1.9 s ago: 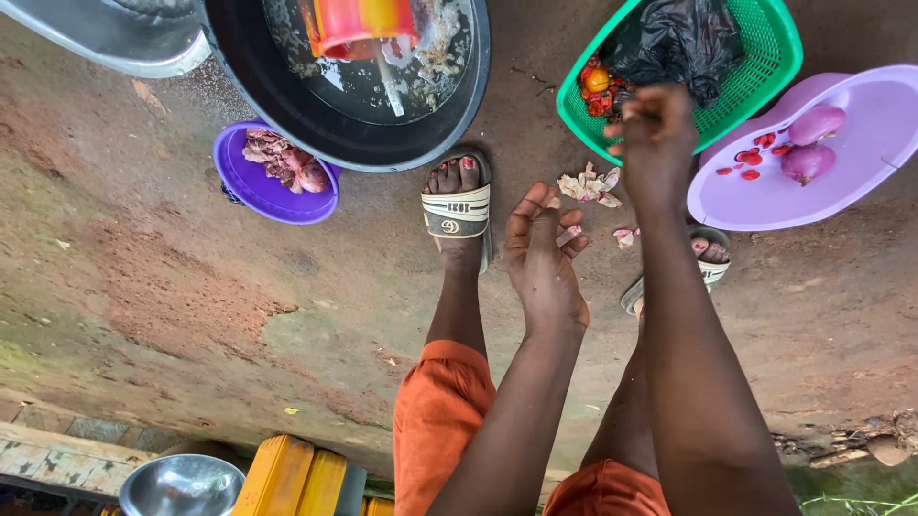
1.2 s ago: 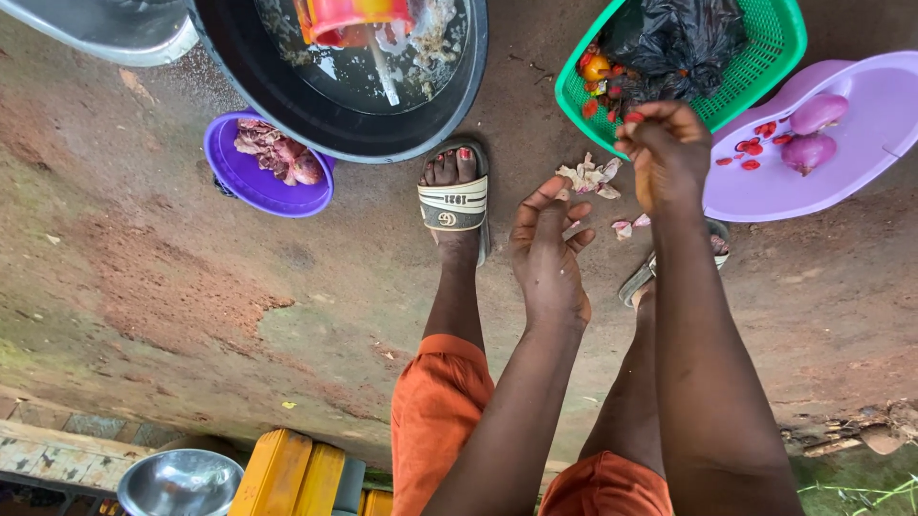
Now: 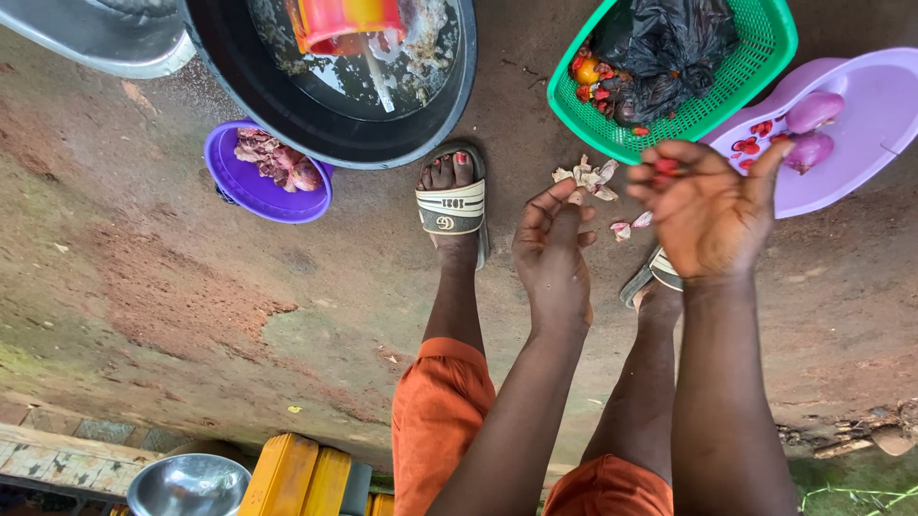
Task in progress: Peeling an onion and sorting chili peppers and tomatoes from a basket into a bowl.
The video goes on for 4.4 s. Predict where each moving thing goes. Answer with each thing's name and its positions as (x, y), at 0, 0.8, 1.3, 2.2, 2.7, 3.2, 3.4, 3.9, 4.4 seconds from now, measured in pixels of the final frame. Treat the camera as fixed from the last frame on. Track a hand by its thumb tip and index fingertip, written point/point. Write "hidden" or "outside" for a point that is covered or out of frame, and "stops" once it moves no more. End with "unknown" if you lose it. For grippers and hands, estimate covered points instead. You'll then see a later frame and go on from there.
left hand: (573, 203)/(570, 187) (560, 201)/(560, 185) (620, 207)/(607, 187) (592, 199)/(602, 200) (589, 200)/(598, 202) (554, 206)/(554, 201) (549, 206)/(529, 195) (598, 207)/(599, 205) (563, 209)/(555, 205)
right hand: (795, 157)/(674, 159) (603, 82)/(610, 65) (614, 197)/(627, 189) (718, 186)/(729, 178) (612, 207)/(607, 172) (609, 113)/(612, 88) (608, 101)/(615, 90) (630, 197)/(638, 184) (604, 98)/(609, 94)

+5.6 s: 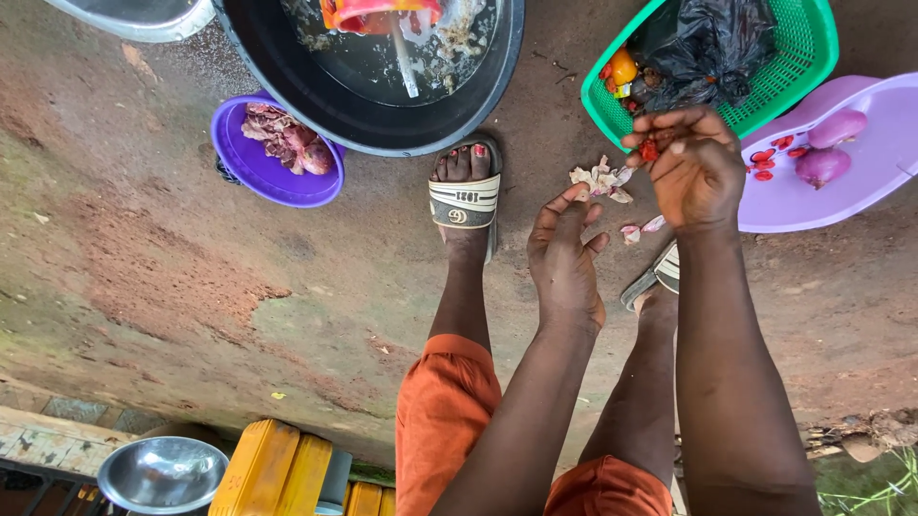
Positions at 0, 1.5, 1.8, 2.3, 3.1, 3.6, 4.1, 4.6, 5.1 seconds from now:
handful of red chili peppers: (648, 149) (648, 139) hidden hidden hidden (627, 121) (646, 164) (649, 201) (648, 202)
left hand: (579, 200)/(583, 192) (579, 196)/(582, 189) (580, 197)/(583, 190) (581, 198)/(584, 190) (582, 199)/(586, 190) (580, 198)/(584, 189) (597, 196)/(590, 185) (633, 204)/(623, 185) (591, 198)/(596, 198)
right hand: (668, 128)/(666, 115) (656, 121)/(653, 111) (611, 90)/(627, 90) (615, 94)/(615, 98) (601, 80)/(607, 90) (740, 80)/(639, 89) (810, 126)/(667, 126) (754, 150)/(623, 157) (657, 177)/(643, 169)

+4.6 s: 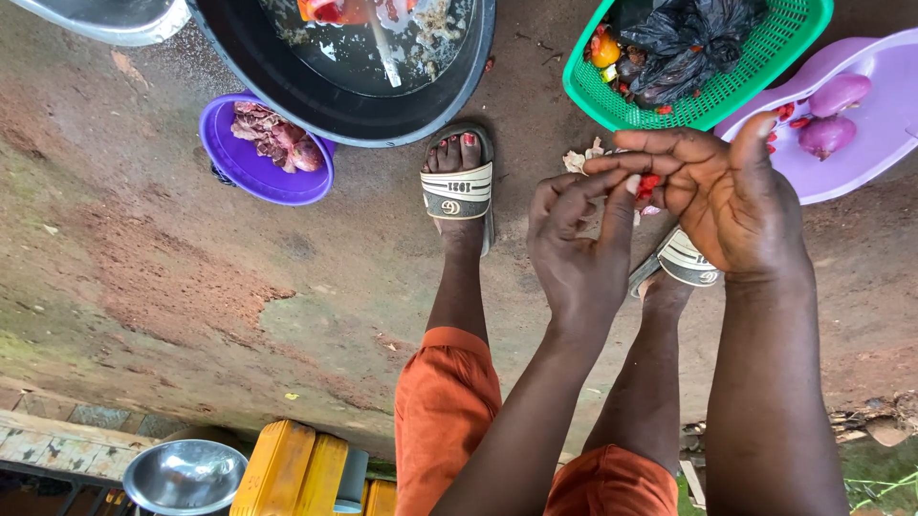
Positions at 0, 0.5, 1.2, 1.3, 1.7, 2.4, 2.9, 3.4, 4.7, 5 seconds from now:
handful of red chili peppers: (647, 188) (647, 190) (618, 176) (629, 187) (642, 173) (713, 161) (762, 153) stops
few small red chili peppers: hidden hidden hidden hidden hidden hidden hidden (635, 92) (615, 187) (657, 169)
left hand: (630, 191)/(620, 172) (588, 187)/(594, 187) (620, 193)/(606, 172) (620, 194)/(611, 177) (602, 185)/(601, 179) (599, 190)/(606, 189) (570, 200)/(558, 179) (571, 194)/(573, 176) (592, 193)/(600, 183) (611, 191)/(614, 183)
right hand: (753, 130)/(619, 143) (656, 163)/(641, 155) (701, 116)/(606, 150) (688, 129)/(605, 156) (619, 191)/(623, 169) (720, 140)/(738, 132) (612, 84)/(630, 40) (630, 101)/(639, 90) (660, 166)/(655, 137) (665, 167)/(670, 129)

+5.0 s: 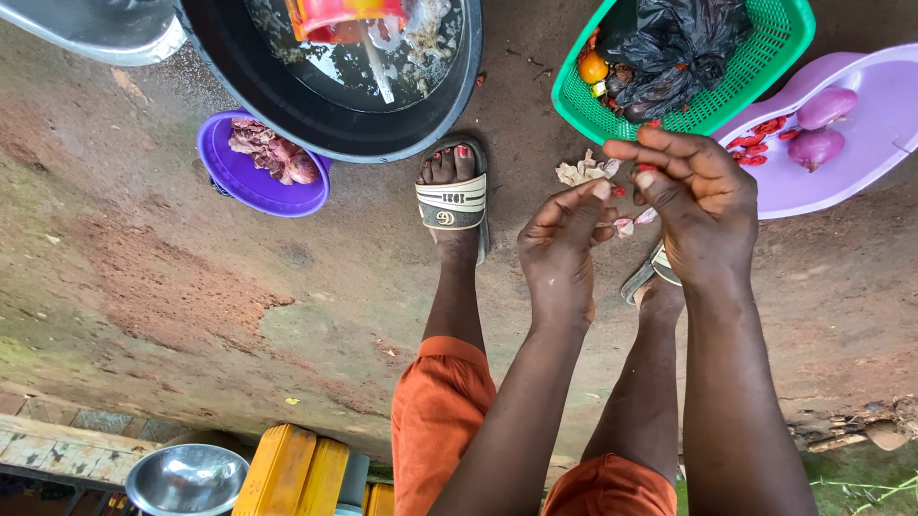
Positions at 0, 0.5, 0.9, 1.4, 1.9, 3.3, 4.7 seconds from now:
few small red chili peppers: (640, 172) (628, 187) (639, 177) (622, 194) (625, 195) hidden hidden
left hand: (596, 194)/(599, 187) (618, 204)/(613, 183) (616, 210)/(619, 191) (607, 203)/(612, 191) (607, 203)/(609, 189) (569, 203)/(572, 203) (548, 209)/(551, 206)
right hand: (647, 170)/(650, 134) (634, 189)/(622, 128) (654, 176)/(644, 157) (632, 203)/(640, 192) (635, 193)/(644, 179) (724, 156)/(728, 134) (735, 168)/(753, 159)

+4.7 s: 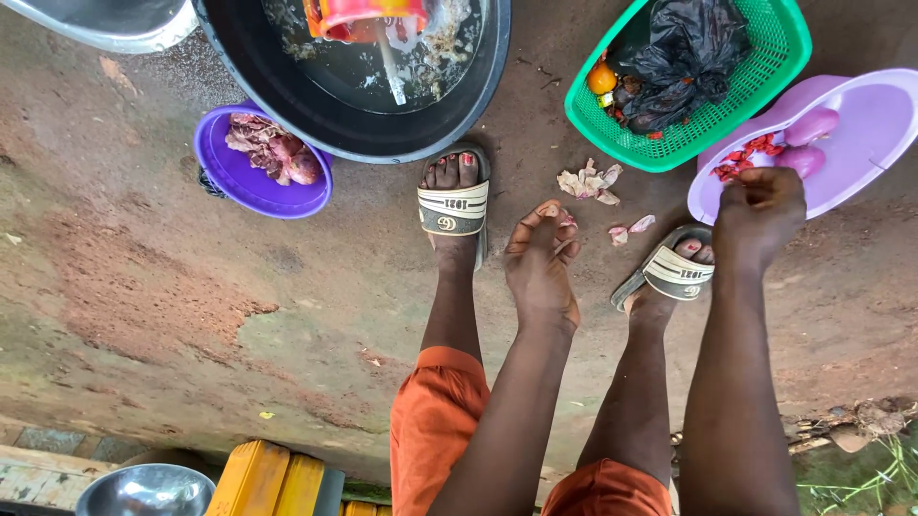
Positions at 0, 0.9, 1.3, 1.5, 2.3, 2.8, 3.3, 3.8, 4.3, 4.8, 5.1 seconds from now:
orange tomato: (601, 79) (601, 79) (601, 79) (601, 79) (601, 79) (601, 79) (601, 79) (601, 79) (601, 79) (607, 90) (706, 147)
small yellow seasoning cube: (605, 99) (605, 99) (605, 99) (605, 99) (605, 99) (605, 99) (622, 128) (497, 137) (302, 131) stops
left hand: (552, 212)/(555, 209) (552, 210)/(555, 210) (563, 210)/(562, 209) (562, 210)/(562, 209) (568, 202)/(566, 194) (556, 201)/(558, 195) (543, 196)/(543, 187) (463, 202)/(447, 183) (510, 183)/(505, 164) stops
right hand: (728, 177)/(746, 168) (643, 88)/(651, 80) (604, 85)/(611, 62) (598, 69)/(603, 49) (729, 211)/(728, 190) (601, 102)/(622, 108) (624, 140)/(629, 134) (502, 148)/(491, 131) (674, 165)/(681, 158) (594, 115)/(599, 83) (678, 174)/(666, 139)

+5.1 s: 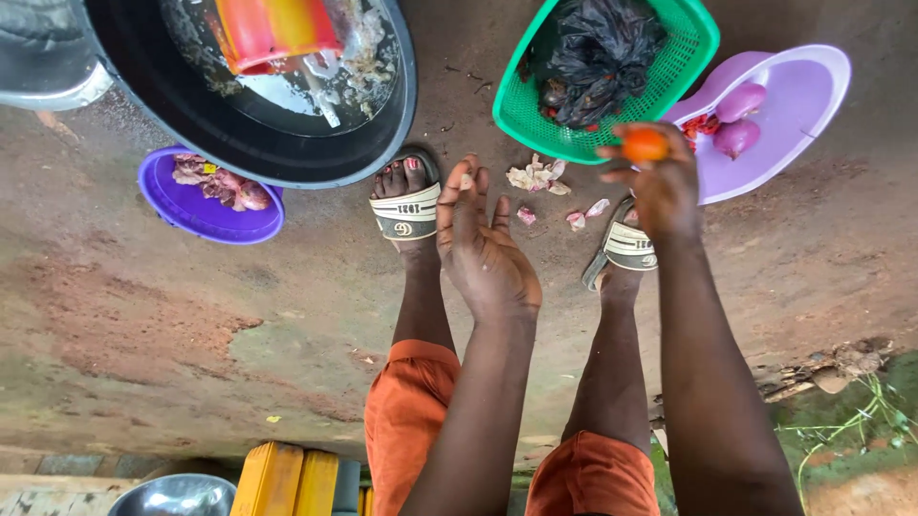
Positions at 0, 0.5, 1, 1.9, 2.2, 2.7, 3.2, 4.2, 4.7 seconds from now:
orange tomato: (644, 145) (694, 161) (697, 146) stops
dark chili stem scraps: hidden hidden hidden (576, 185) (554, 208) (544, 224) stops
left hand: (463, 191)/(461, 169) (484, 189)/(481, 171) (498, 188)/(495, 175) (546, 189)/(550, 165) (542, 188)/(557, 176) (521, 198)/(530, 186) (529, 196)/(534, 188) (520, 200)/(541, 202) (526, 196)/(540, 196)
right hand: (642, 160)/(629, 125) (708, 172)/(669, 194) (587, 126)/(606, 117) (600, 187)/(603, 177) (591, 232)/(590, 215) (620, 131)/(628, 127) (623, 115)/(642, 111) (612, 132)/(617, 134) (591, 115)/(599, 120)

